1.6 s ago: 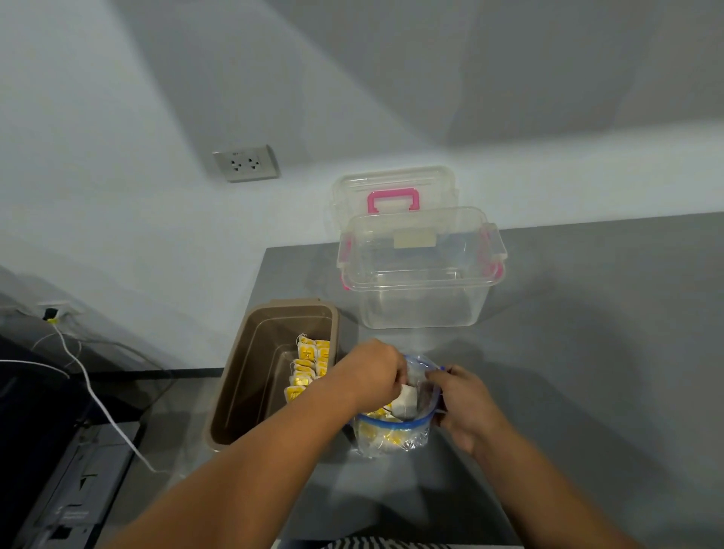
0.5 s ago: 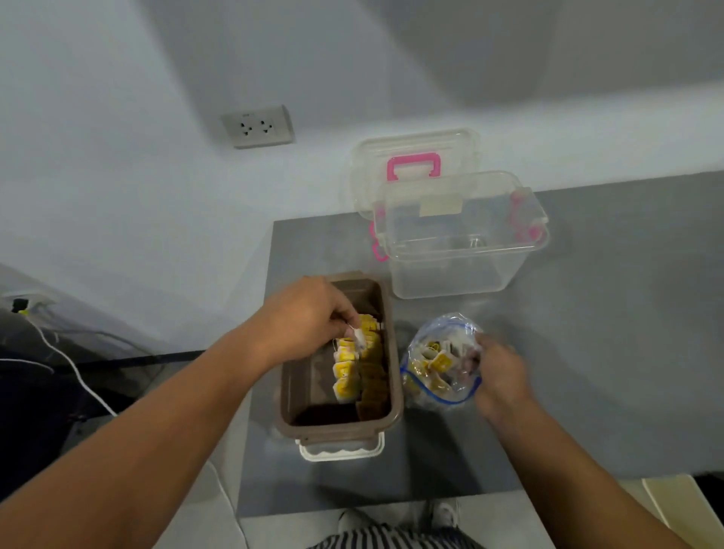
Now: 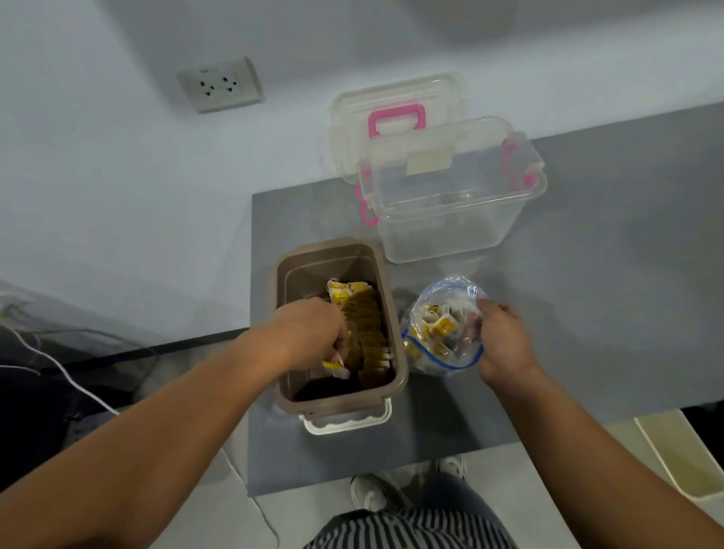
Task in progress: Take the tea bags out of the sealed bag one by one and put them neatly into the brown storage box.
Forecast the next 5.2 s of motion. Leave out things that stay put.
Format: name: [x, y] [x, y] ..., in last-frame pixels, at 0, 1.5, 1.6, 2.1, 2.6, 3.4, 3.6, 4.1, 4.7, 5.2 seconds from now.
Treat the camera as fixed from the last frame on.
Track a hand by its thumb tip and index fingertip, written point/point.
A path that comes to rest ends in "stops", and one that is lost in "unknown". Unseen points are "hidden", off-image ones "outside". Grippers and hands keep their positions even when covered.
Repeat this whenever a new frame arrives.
clear zip bag with blue seal: [445, 328] [451, 343] [456, 343] [461, 339] [448, 324] [431, 319] [431, 320] [432, 322] [431, 328] [452, 341]
white tea bag with yellow tag: hidden hidden hidden [479, 322] [441, 269] [343, 377] [347, 374] [351, 368] [359, 368] hidden
left hand: [335, 353]/[340, 355] [459, 310]/[458, 305] [447, 316]/[445, 308] [463, 315]/[455, 311] [418, 266]/[417, 270] [334, 367]/[337, 373] [334, 368]/[338, 373] [344, 361]/[340, 359] [371, 315]/[368, 316] [451, 340]/[459, 347]
right hand: [473, 302]/[471, 307] [476, 302]/[478, 316] [477, 300]/[479, 314] [475, 298]/[481, 308] [462, 279]/[465, 292] [442, 275]/[443, 284] [444, 277]/[447, 286] [446, 279]/[444, 284] [447, 285]/[443, 290] [460, 296]/[456, 305]

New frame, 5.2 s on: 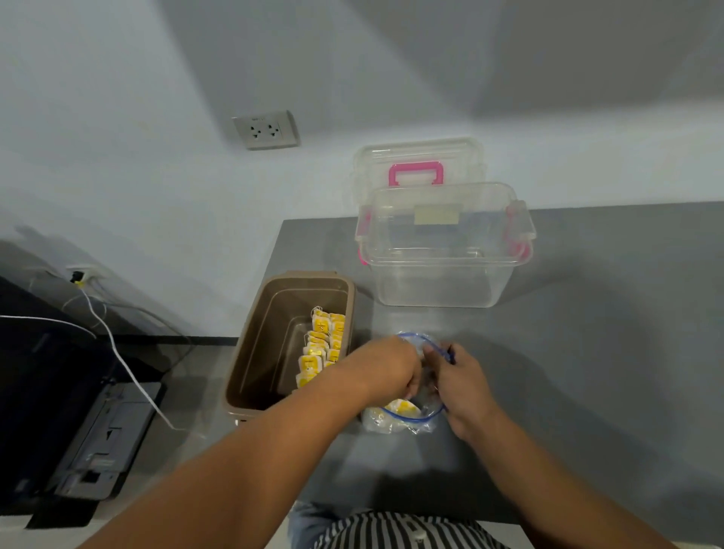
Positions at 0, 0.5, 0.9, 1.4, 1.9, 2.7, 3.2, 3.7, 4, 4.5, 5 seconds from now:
clear zip bag with blue seal: [407, 391] [412, 396] [406, 392] [399, 384] [399, 376] [396, 371] stops
white tea bag with yellow tag: hidden hidden [407, 387] [386, 334] [300, 380] hidden hidden [301, 385] [304, 389] [310, 396] [307, 394]
left hand: [399, 388]/[406, 397] [411, 389]/[409, 400] [404, 370]/[417, 368] [378, 324]/[387, 322] [302, 369]/[309, 368] [303, 394]/[308, 396] [298, 395]/[308, 402] [297, 393]/[301, 383] [284, 399]/[298, 402] [310, 396]/[306, 401] [316, 404]/[309, 408]
right hand: [425, 348]/[420, 356] [435, 353]/[429, 357] [433, 352]/[428, 356] [429, 348]/[423, 352] [425, 342]/[424, 346] [421, 340]/[424, 344] [422, 340]/[424, 345] [420, 341]/[424, 346] [421, 341]/[423, 346] [420, 341]/[423, 345] [422, 337]/[421, 339]

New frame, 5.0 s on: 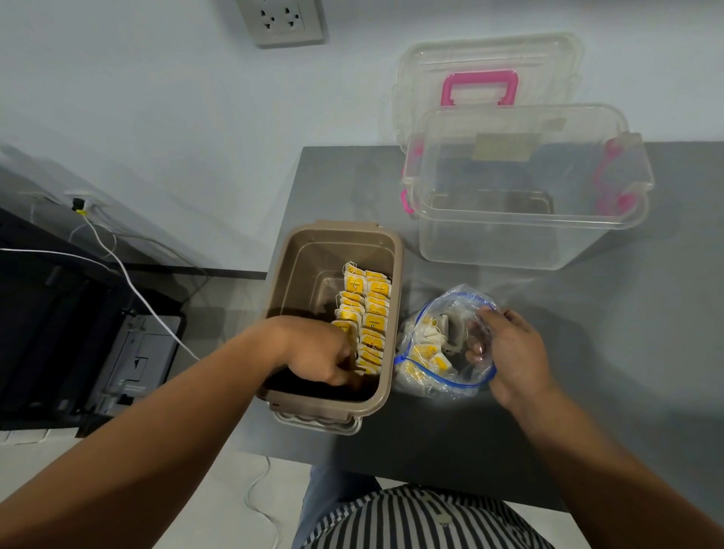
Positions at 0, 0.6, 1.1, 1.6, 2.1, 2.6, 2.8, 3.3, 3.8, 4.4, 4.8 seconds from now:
clear zip bag with blue seal: [446, 344] [445, 342] [444, 343] [444, 344] [445, 346] [446, 348] [445, 347] [446, 347] [460, 362] [487, 369] [487, 367]
left hand: [354, 380]/[344, 381] [336, 360]/[331, 354] [337, 358]/[333, 352] [336, 363]/[337, 349] [342, 362]/[340, 344] [345, 319]/[344, 312] [349, 267]/[359, 291] [333, 248]/[359, 283] [476, 325]/[486, 325] [507, 369]/[496, 347] [488, 361]/[476, 357]
right hand: [479, 308]/[479, 312] [477, 307]/[474, 310] [477, 306]/[471, 309] [478, 310]/[477, 313] [478, 312]/[473, 312] [481, 316]/[475, 318] [478, 314]/[475, 319] [484, 314]/[475, 319] [498, 329]/[493, 332] [517, 344]/[501, 342] [516, 338]/[500, 334]

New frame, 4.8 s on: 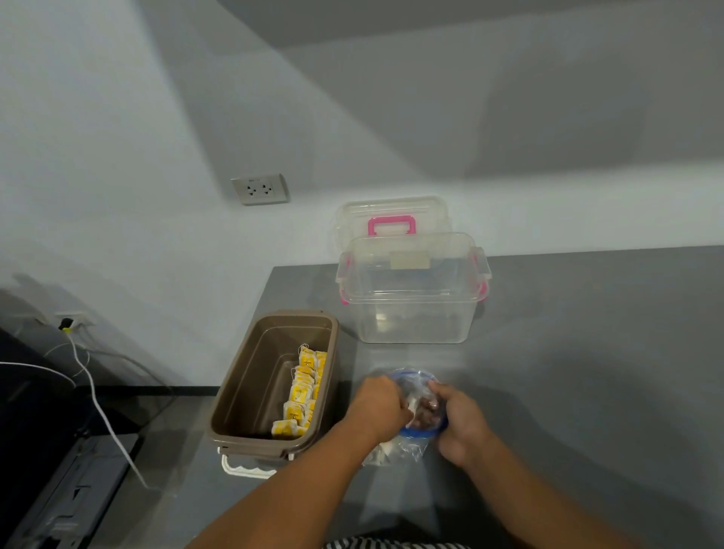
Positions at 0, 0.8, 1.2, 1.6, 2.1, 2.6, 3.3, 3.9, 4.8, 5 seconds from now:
clear zip bag with blue seal: [407, 419] [397, 415] [397, 411] [391, 408] [389, 403] [387, 406] [383, 408] [384, 414] [395, 413] [388, 413]
white tea bag with yellow tag: hidden [408, 400] [394, 380] [387, 353] [279, 347] [287, 359] [289, 356] stops
white tea bag with yellow tag: hidden hidden hidden hidden hidden hidden hidden hidden [398, 384] [387, 359]
left hand: [406, 412]/[399, 411] [407, 417]/[412, 398] [387, 376]/[394, 371] [382, 352]/[381, 348] [276, 335]/[280, 338] [282, 345]/[281, 352] [272, 342]/[278, 341] [390, 372]/[385, 361] [394, 378]/[394, 378] [379, 355]/[380, 352]
right hand: [425, 390]/[416, 390] [420, 385]/[410, 383] [422, 379]/[415, 377] [420, 375]/[415, 375] [409, 373]/[406, 370] [412, 375]/[409, 375] [410, 379]/[408, 379] [410, 383]/[408, 382] [420, 385]/[414, 381] [418, 382]/[413, 379]

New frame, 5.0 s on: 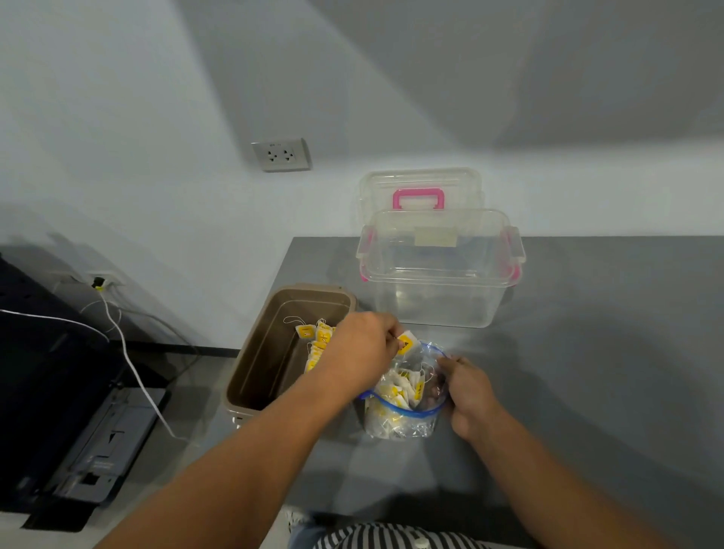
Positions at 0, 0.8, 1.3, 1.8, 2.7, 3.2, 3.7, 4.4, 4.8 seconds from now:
white tea bag with yellow tag: [406, 343] [293, 337] [306, 335] [310, 334] [307, 331] stops
white tea bag with yellow tag: hidden hidden hidden hidden hidden hidden [418, 390] [409, 370] [354, 309]
left hand: [398, 338]/[399, 335] [293, 322]/[290, 326] [299, 316]/[301, 324] [295, 320]/[299, 324] [386, 320]/[384, 317] [413, 387]/[429, 378] [413, 372]/[413, 377] [416, 357]/[417, 352] [352, 297]/[354, 293]

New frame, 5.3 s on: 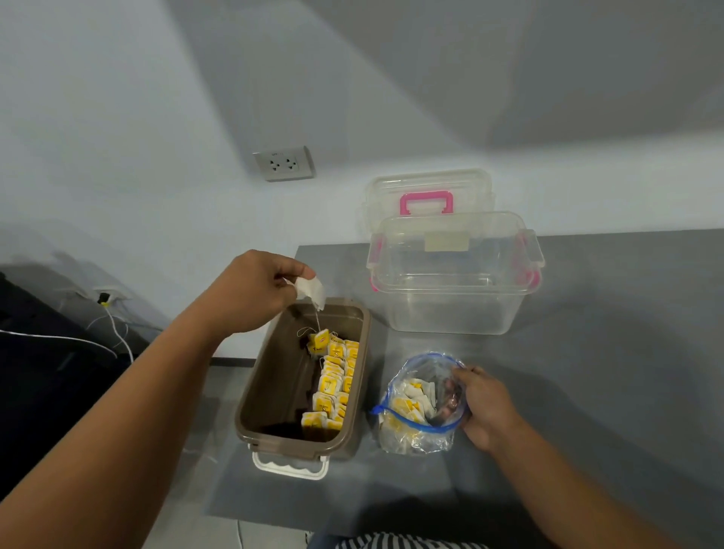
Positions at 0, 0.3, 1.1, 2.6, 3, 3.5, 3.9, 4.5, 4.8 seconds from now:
clear zip bag with blue seal: [420, 404] [419, 405] [417, 405] [416, 407] [417, 406] [421, 414] [435, 418] [434, 418] [429, 419]
white tea bag with yellow tag: [311, 291] [288, 308] [296, 338] [316, 354] stops
left hand: [290, 283]/[313, 275] [271, 294]/[292, 287] [292, 324]/[290, 321] [310, 338]/[313, 339] [321, 321]/[322, 326] [428, 386]/[434, 386] [427, 397]/[430, 400] [435, 394]/[439, 399] [427, 383]/[438, 372]
right hand: [449, 376]/[444, 374] [449, 375]/[444, 375] [448, 379]/[443, 377] [448, 380]/[444, 380] [450, 379]/[447, 382] [449, 382]/[448, 384] [452, 387]/[452, 387] [455, 388]/[456, 390] [457, 384]/[459, 389]

